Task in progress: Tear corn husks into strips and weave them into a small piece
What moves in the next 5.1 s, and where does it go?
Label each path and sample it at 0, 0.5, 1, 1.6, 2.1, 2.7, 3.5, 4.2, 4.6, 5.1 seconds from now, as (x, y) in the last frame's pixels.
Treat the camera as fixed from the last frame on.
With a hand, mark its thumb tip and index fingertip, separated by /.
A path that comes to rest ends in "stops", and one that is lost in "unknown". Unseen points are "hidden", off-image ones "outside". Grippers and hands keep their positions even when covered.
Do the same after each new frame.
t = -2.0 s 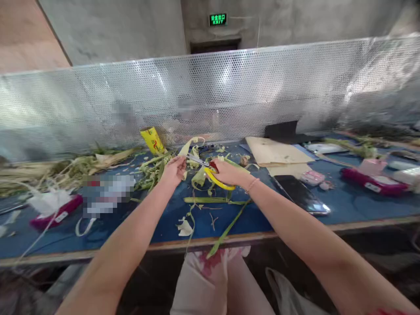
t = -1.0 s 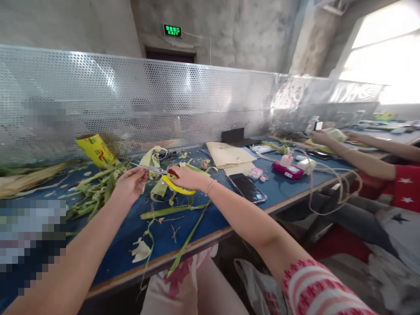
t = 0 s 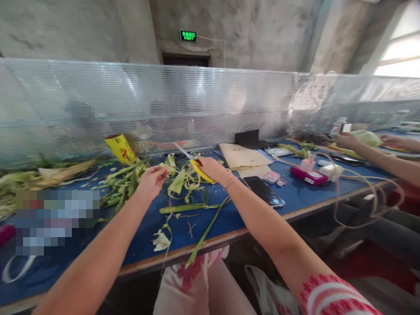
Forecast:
yellow and red handled scissors: (197, 164) (215, 179) stops
small pale corn husk piece: (164, 168) (180, 177) (181, 179) (186, 182) (186, 176) (181, 170) stops
left hand: (168, 168)/(163, 168) (184, 180)/(181, 179) (184, 184)/(183, 183) (191, 190)/(185, 192) (186, 180)/(183, 181) (184, 175)/(182, 175) (181, 173)/(183, 175) (185, 175)/(188, 173) (185, 176)/(187, 178) (184, 174)/(186, 176)
right hand: (193, 166)/(199, 168) (186, 179)/(179, 172) (182, 180)/(179, 179) (190, 167)/(189, 169) (192, 161)/(192, 163) (184, 168)/(185, 168) (184, 167)/(185, 169) (180, 168)/(185, 175) (181, 166)/(185, 173) (183, 165)/(188, 171)

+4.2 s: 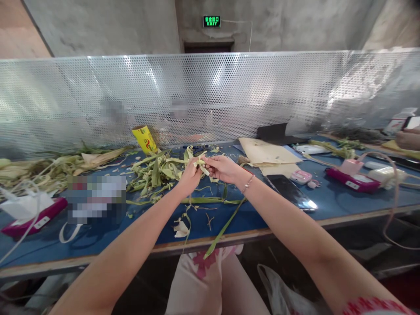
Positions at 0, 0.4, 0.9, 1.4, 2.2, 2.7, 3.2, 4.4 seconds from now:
left hand: (204, 165)/(207, 163) (205, 166)/(206, 168) (204, 164)/(206, 166) (201, 165)/(205, 165) (201, 164)/(201, 171) (202, 161)/(202, 168) (201, 160)/(199, 162) (204, 169)/(202, 169)

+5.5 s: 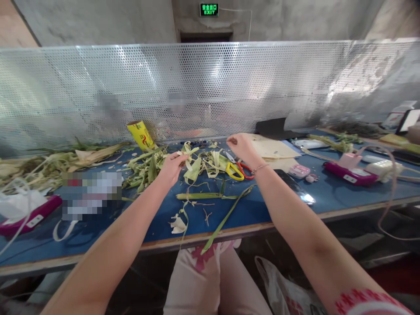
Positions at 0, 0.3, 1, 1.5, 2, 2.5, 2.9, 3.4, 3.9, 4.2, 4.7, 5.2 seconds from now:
small pale corn husk piece: (186, 156) (186, 157) (187, 158) (187, 159) (185, 157) (185, 157) (195, 162) (189, 164) (196, 162) (193, 162) (197, 164) (198, 161)
thin corn husk strip: (199, 185) (199, 185) (199, 185) (199, 185) (192, 188) (203, 158) (202, 159) (220, 151) (201, 161) (198, 161) (200, 160) (201, 159)
left hand: (191, 156)/(187, 157) (189, 156)/(186, 159) (190, 157)/(186, 161) (190, 156)/(187, 160) (188, 157)/(185, 161) (185, 153)/(182, 156) (194, 162)/(191, 161) (190, 160)/(186, 163) (194, 161)/(192, 163) (195, 159)/(191, 163) (204, 169)/(202, 168) (200, 162)/(198, 162)

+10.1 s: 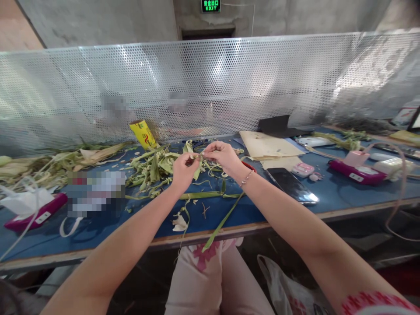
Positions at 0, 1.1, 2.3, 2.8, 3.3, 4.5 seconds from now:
small pale corn husk piece: (198, 157) (198, 155) (185, 152) (182, 157) (185, 156) (196, 153)
thin corn husk strip: (202, 155) (202, 150) (180, 146) (173, 152) (174, 149) (199, 153)
left hand: (199, 158)/(200, 158) (198, 156)/(198, 156) (195, 154)/(191, 160) (192, 157)/(185, 164) (194, 157)/(189, 164) (196, 155)/(192, 153)
right hand: (202, 154)/(206, 152) (205, 148)/(200, 150) (181, 146)/(184, 154) (174, 152)/(176, 158) (171, 146)/(173, 152) (199, 154)/(199, 158)

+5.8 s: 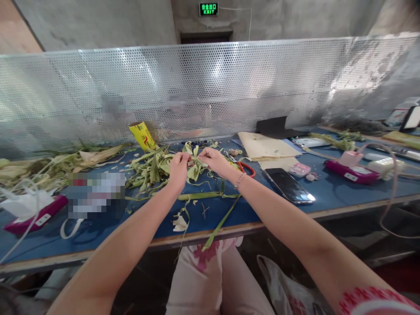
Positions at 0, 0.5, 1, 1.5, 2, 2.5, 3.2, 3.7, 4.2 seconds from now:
small pale corn husk piece: (194, 159) (190, 161) (192, 162) (191, 162) (191, 165) (186, 163) (187, 153) (192, 155) (193, 158)
thin corn husk strip: (198, 159) (195, 162) (196, 164) (196, 164) (194, 168) (192, 170) (198, 157) (202, 157) (198, 160)
left hand: (189, 151)/(189, 158) (183, 149)/(182, 165) (186, 147)/(180, 162) (183, 148)/(187, 160) (184, 146)/(181, 165) (182, 147)/(181, 163) (184, 153)/(178, 150) (189, 153)/(189, 152) (193, 157)/(195, 156)
right hand: (199, 157)/(201, 159) (199, 162)/(201, 164) (199, 164)/(202, 167) (198, 164)/(202, 168) (195, 169)/(203, 174) (194, 174)/(201, 177) (203, 158)/(204, 163) (205, 157)/(205, 162) (201, 162)/(200, 165)

